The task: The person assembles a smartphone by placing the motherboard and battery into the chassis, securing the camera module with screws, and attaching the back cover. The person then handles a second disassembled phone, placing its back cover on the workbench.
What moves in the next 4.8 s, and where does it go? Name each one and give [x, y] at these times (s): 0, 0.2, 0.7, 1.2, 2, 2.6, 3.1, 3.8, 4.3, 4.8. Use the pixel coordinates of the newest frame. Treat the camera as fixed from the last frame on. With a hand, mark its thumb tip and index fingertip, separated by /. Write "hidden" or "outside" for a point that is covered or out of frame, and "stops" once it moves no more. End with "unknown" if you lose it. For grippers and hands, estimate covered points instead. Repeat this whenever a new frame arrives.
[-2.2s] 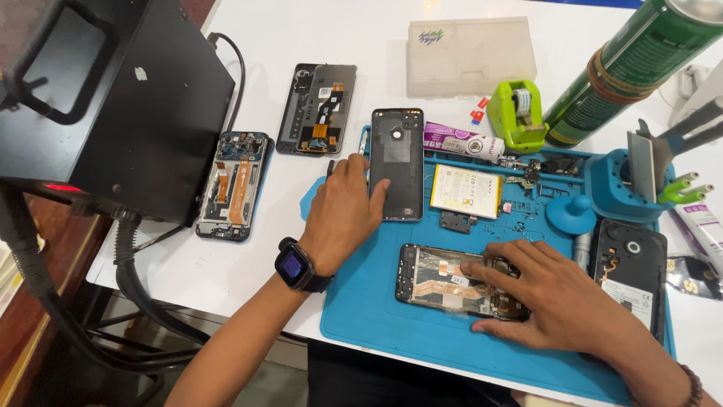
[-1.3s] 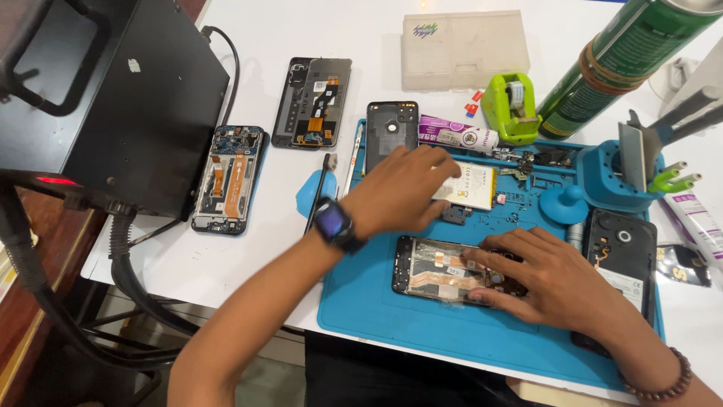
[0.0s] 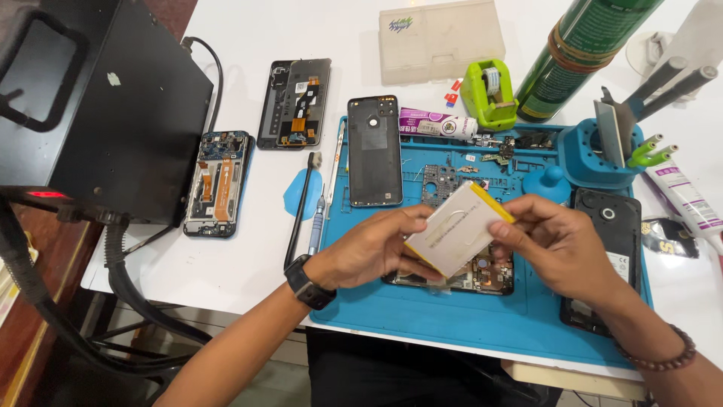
white and yellow phone battery: [459, 230] [464, 222] [444, 262] [443, 250] [441, 249] [439, 252] [437, 253] [433, 255] [449, 258] [449, 258]
black motherboard cover plate: [442, 183] [442, 183] [442, 183] [442, 183] [442, 183] [442, 183] [442, 183] [442, 183] [440, 190] [471, 212]
open black phone chassis: [451, 271] [451, 271] [451, 271] [451, 271] [451, 271] [450, 253] [450, 256] [447, 259] [445, 265] [445, 265]
left hand: [421, 220]/[452, 224] [431, 235]/[437, 220] [418, 284]/[435, 262] [417, 277]/[434, 255] [420, 285]/[438, 256] [423, 286]/[439, 269] [421, 276]/[433, 239] [415, 279]/[423, 241] [429, 217]/[442, 170] [460, 245]/[475, 195]
right hand: [497, 229]/[486, 216] [492, 249]/[496, 228] [462, 311]/[453, 292] [457, 314]/[451, 292] [458, 311]/[468, 288] [451, 293]/[457, 261] [449, 287]/[447, 239] [461, 277]/[452, 242] [498, 217]/[499, 192] [513, 217]/[513, 197]

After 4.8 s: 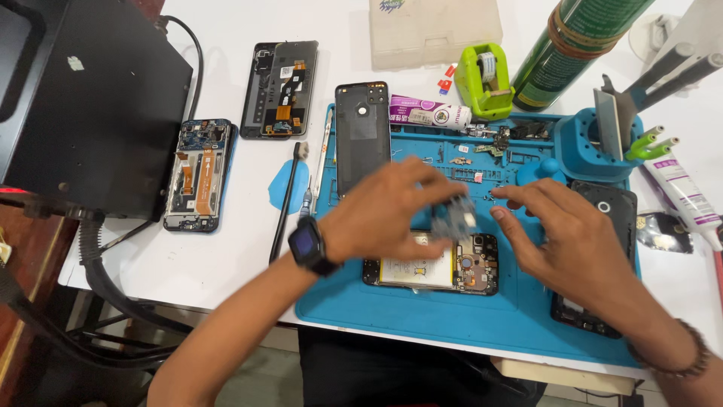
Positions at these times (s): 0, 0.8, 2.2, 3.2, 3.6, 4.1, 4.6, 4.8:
black motherboard cover plate: [453, 217] [477, 268] [484, 267] [463, 246] [466, 236] [474, 230] stops
blue-grey precision screwdriver: [306, 203] [306, 203] [306, 203] [306, 203] [306, 203] [307, 208] [366, 238] [362, 241]
open black phone chassis: [430, 262] [430, 262] [434, 262] [418, 247] [419, 236] [428, 229] stops
left hand: [444, 244]/[461, 193] [463, 301]/[467, 252] [466, 292]/[478, 234] [458, 288]/[458, 228] [329, 246]/[309, 227] [293, 238]/[288, 214] [349, 285]/[381, 267] [345, 279]/[370, 266]
right hand: [499, 216]/[499, 195] [493, 308]/[492, 254] [479, 298]/[483, 232] [466, 283]/[473, 230] [480, 270]/[479, 234] [507, 207]/[508, 195] [512, 213]/[509, 199] [502, 209]/[501, 198]

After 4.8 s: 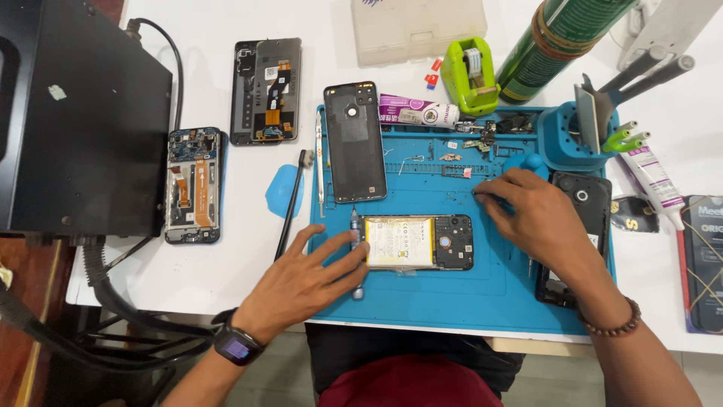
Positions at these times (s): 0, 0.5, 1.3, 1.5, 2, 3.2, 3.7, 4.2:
blue-grey precision screwdriver: [356, 249] [416, 185] [429, 169] [429, 170] [427, 171] [447, 216] [456, 231] [462, 232]
left hand: [342, 277]/[364, 264] [417, 200]/[419, 164] [439, 186]/[410, 128] unknown
right hand: [481, 202]/[479, 192] [476, 198]/[482, 188] [466, 217]/[471, 193] [468, 215]/[474, 192] [468, 214]/[473, 191] [464, 250]/[458, 221] [472, 258]/[459, 234] [472, 279]/[449, 256]

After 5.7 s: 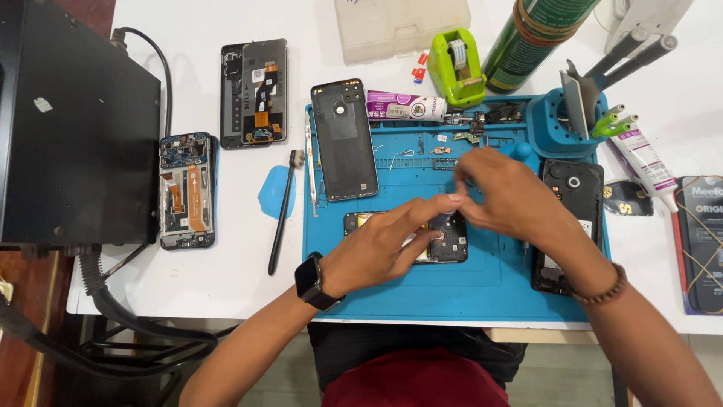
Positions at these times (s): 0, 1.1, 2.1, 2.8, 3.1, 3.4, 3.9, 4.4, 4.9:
blue-grey precision screwdriver: [441, 219] [438, 193] [446, 239] [449, 253] [447, 249] [445, 261] [446, 256] [451, 254] [416, 192]
left hand: [436, 240]/[453, 192] [451, 224]/[422, 155] [438, 262]/[457, 213] [432, 273]/[463, 241] [432, 272]/[456, 246] [431, 275]/[459, 246] [445, 277]/[465, 238] [437, 272]/[468, 240] [437, 220]/[390, 157]
right hand: [455, 197]/[464, 181] [476, 237]/[485, 204] [452, 265]/[457, 221] [478, 295]/[451, 263] [472, 290]/[450, 264] [473, 219]/[471, 206] [455, 203]/[463, 197] [454, 202]/[465, 197] [475, 235]/[479, 220]

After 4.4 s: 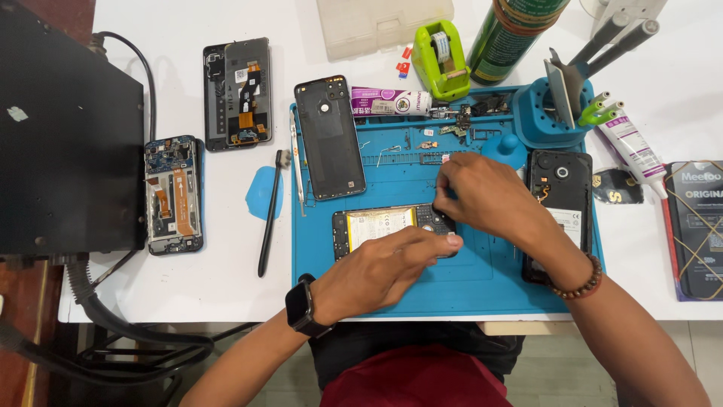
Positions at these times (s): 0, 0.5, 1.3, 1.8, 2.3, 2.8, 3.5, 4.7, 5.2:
blue-grey precision screwdriver: [436, 251] [398, 189] [429, 204] [448, 217] [453, 229] [451, 227] [454, 236] [440, 212] [406, 176]
left hand: [423, 269]/[451, 236] [422, 217]/[371, 156] [439, 231]/[413, 169] [445, 239]/[460, 190] [443, 244]/[472, 209] [441, 245]/[472, 207] [447, 253]/[475, 215] [446, 234]/[440, 180] [426, 204]/[379, 138]
right hand: [441, 197]/[451, 192] [462, 230]/[465, 215] [461, 238]/[469, 207] [469, 243]/[468, 212] [491, 205]/[493, 184] [471, 200]/[475, 185] [463, 191]/[462, 176] [443, 196]/[456, 183] [461, 227]/[462, 206]

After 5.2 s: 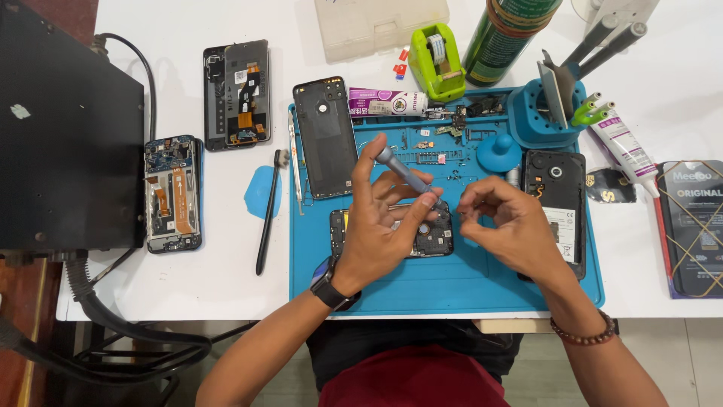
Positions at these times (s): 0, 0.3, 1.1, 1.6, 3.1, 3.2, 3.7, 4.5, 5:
blue-grey precision screwdriver: [408, 175] [416, 181] [454, 228] [459, 237] [466, 259] [467, 258] [452, 239] [429, 194] [429, 193]
left hand: [428, 203]/[382, 138] [431, 206]/[389, 143] [452, 252]/[468, 203] [453, 256]/[474, 212] [462, 273]/[497, 260] [462, 277]/[493, 259] [463, 270]/[490, 232] [441, 220]/[411, 161] [441, 222]/[413, 160]
right hand: [462, 227]/[463, 206] [461, 222]/[467, 196] [469, 256]/[468, 231] [476, 263]/[475, 237] [434, 195]/[430, 187] [438, 192]/[431, 186] [439, 187]/[449, 169] [460, 235]/[476, 205] [459, 233]/[475, 202]

